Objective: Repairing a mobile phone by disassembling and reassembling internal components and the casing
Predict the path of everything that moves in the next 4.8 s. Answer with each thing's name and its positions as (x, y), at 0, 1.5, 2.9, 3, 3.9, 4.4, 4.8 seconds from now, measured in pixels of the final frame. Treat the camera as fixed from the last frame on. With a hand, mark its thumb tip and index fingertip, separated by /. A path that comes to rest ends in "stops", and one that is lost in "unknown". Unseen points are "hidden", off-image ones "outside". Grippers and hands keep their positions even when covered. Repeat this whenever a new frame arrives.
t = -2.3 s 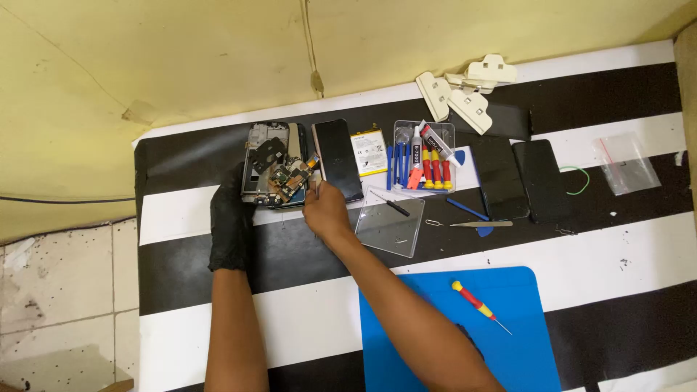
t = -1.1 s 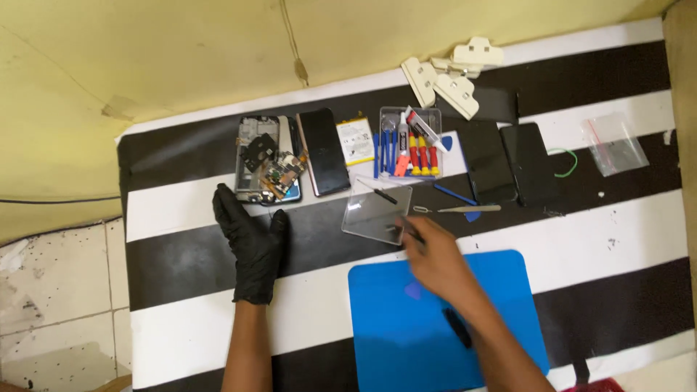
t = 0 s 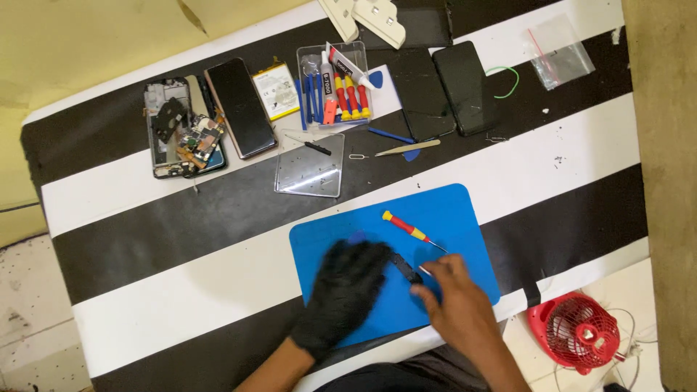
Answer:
thin silver tweezers: (427, 271) (418, 265) (445, 253) (444, 252) (415, 238) (439, 227) hidden
blue triangular opening pick: (357, 236) (357, 236) hidden hidden (356, 247) (321, 221) (261, 178)
red and yellow screwdriver: (409, 229) (409, 229) (409, 229) (409, 229) (409, 220) (431, 204) (426, 208)
left hand: (379, 277)/(390, 255) (160, 109)/(153, 101) (351, 241)/(357, 225) (351, 239)/(356, 228) (345, 244)/(347, 223) (318, 212)/(319, 198) (181, 153)/(180, 146)
right hand: (413, 289)/(424, 266) (413, 266)/(413, 262) (435, 253)/(440, 240) (435, 253)/(440, 241) (416, 237)/(417, 227) (430, 224)/(453, 180) (419, 223)/(434, 199)

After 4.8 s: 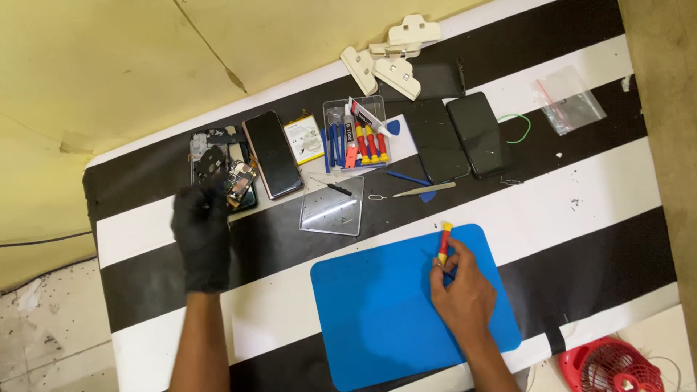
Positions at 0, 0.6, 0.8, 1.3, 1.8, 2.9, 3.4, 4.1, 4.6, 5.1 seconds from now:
blue triangular opening pick: (287, 217) (202, 152) stops
red and yellow screwdriver: (443, 247) (446, 244) (445, 245) (470, 261) (468, 261) (468, 261) (466, 262) (466, 262) (467, 263) (473, 267)
left hand: (220, 196)/(219, 190) (242, 218)/(241, 196) (343, 282)/(346, 247) (330, 290)/(314, 253) (274, 310)/(248, 280) (334, 296)/(325, 259) (379, 296)/(385, 261) (339, 277)/(339, 246) (359, 278)/(366, 255) (399, 302)/(383, 261)
right hand: (436, 263)/(451, 239) (440, 259)/(453, 241) (439, 260)/(450, 245) (477, 286)/(488, 263) (477, 286)/(482, 268) (476, 285)/(481, 271) (476, 287)/(481, 273) (476, 286)/(481, 273) (478, 286)/(479, 273) (479, 288)/(484, 281)

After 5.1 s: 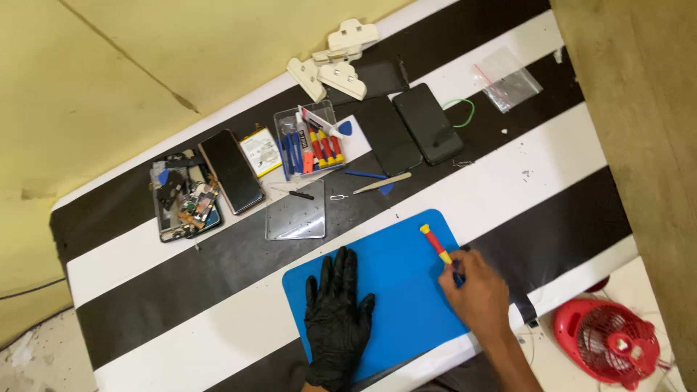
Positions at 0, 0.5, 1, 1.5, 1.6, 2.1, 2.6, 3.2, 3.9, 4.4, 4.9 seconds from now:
thin silver tweezers: (459, 267) (471, 263) (482, 258) hidden hidden hidden hidden hidden (448, 236) (448, 231) (442, 238)
red and yellow screwdriver: (438, 247) (406, 230) (467, 231) (481, 206) (476, 210) (450, 201) (412, 220) (413, 218) (398, 202) stops
blue silicone work mat: (384, 298) (383, 298) (380, 302) (364, 304) (365, 305) (377, 313) (387, 315) (389, 311) (389, 308) (384, 314) (384, 312)
left hand: (370, 292)/(349, 255) (372, 293)/(346, 254) (357, 309)/(338, 265) (338, 316)/(313, 275) (338, 317)/(315, 274) (355, 331)/(337, 280) outside/(433, 356) (359, 308)/(337, 267) (361, 311)/(339, 266) (355, 320)/(338, 277) (355, 319)/(339, 277)
right hand: (445, 267)/(450, 259) (419, 249)/(417, 235) (477, 253)/(485, 241) (487, 229)/(498, 220) (484, 235)/(493, 224) (465, 221)/(470, 210) (433, 231)/(433, 215) (433, 230)/(430, 215) (445, 240)/(448, 229) (444, 236)/(452, 233) (440, 236)/(446, 216)

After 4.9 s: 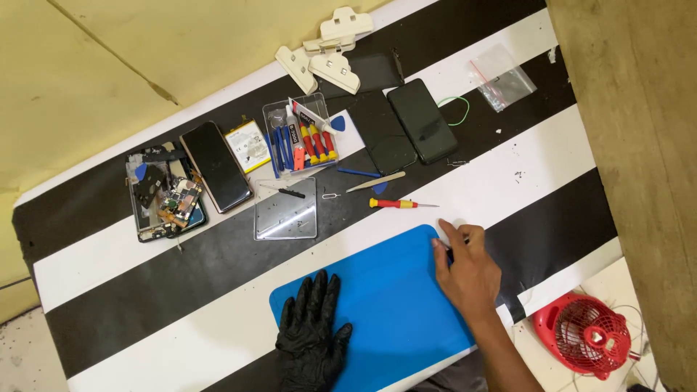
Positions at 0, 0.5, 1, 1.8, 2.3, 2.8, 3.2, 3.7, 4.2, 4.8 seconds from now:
thin silver tweezers: (445, 247) (438, 244) (431, 242) stops
blue silicone work mat: (378, 316) (381, 318) (368, 338) stops
blue Vivo smartphone: (382, 133) (382, 133) (382, 133) (381, 104) (344, 299) (339, 286) (341, 302) (337, 306) (330, 300) (334, 296)
left hand: (349, 325)/(333, 282) (383, 286)/(366, 245) (383, 290)/(369, 246) (380, 294)/(368, 248) (312, 277)/(338, 255) (317, 286)/(344, 265) (321, 280)/(349, 263) (325, 297)/(358, 282) (326, 288)/(354, 280) (332, 286)/(360, 258)
right hand: (437, 241)/(443, 220) (435, 238)/(442, 226) (430, 192)/(445, 171) (402, 139)/(406, 134) (367, 316)/(358, 308) (337, 365)/(353, 288) (301, 384)/(326, 297) (329, 374)/(326, 334) (404, 278)/(402, 276) (392, 187)/(388, 184)

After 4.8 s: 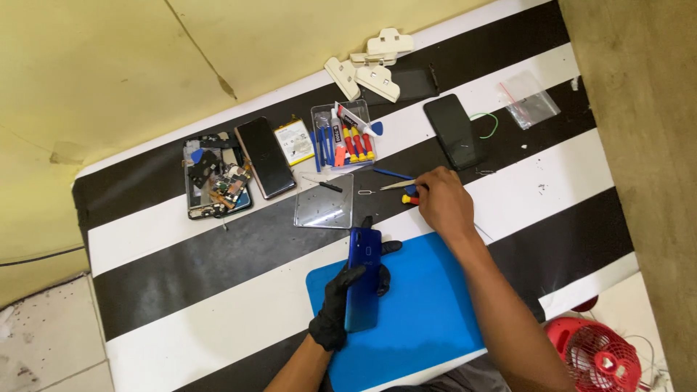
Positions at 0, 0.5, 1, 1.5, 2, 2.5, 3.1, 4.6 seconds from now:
blue Vivo smartphone: (364, 279) (365, 278) (371, 292) (389, 281) (378, 279) (377, 279) (377, 298) (378, 301)
blue triangular opening pick: (411, 191) (411, 186) (409, 237) (418, 264) (405, 260) (406, 259) (385, 236) (393, 245)
left hand: (364, 268)/(388, 248) (368, 268)/(390, 245) (357, 274)/(381, 267) (386, 273)/(381, 247) (374, 257)/(375, 236) (373, 266)/(374, 247) (368, 278)/(372, 269) (353, 292)/(358, 288)
right hand: (420, 187)/(416, 185) (415, 186)/(410, 176) (408, 241)/(411, 235) (418, 264)/(418, 260) (409, 259)/(401, 254) (406, 261)/(403, 257) (386, 232)/(377, 224) (393, 242)/(385, 241)

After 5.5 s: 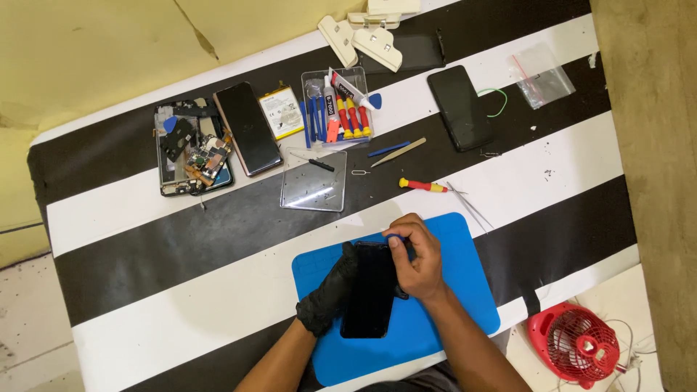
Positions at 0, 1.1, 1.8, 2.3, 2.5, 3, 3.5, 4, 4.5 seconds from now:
left hand: (340, 287)/(345, 285) (338, 283)/(343, 285) (339, 281)/(342, 286) (339, 277)/(342, 283) (334, 264)/(336, 272) (341, 268)/(344, 277) (375, 265)/(377, 277) (381, 269)/(381, 275) (384, 275)/(381, 280)
right hand: (392, 232)/(384, 234) (383, 240)/(375, 240) (399, 232)/(388, 233) (397, 235)/(385, 239) (395, 237)/(385, 240) (389, 240)/(380, 240) (381, 246)/(371, 248) (382, 250)/(374, 250) (376, 243)/(371, 253)

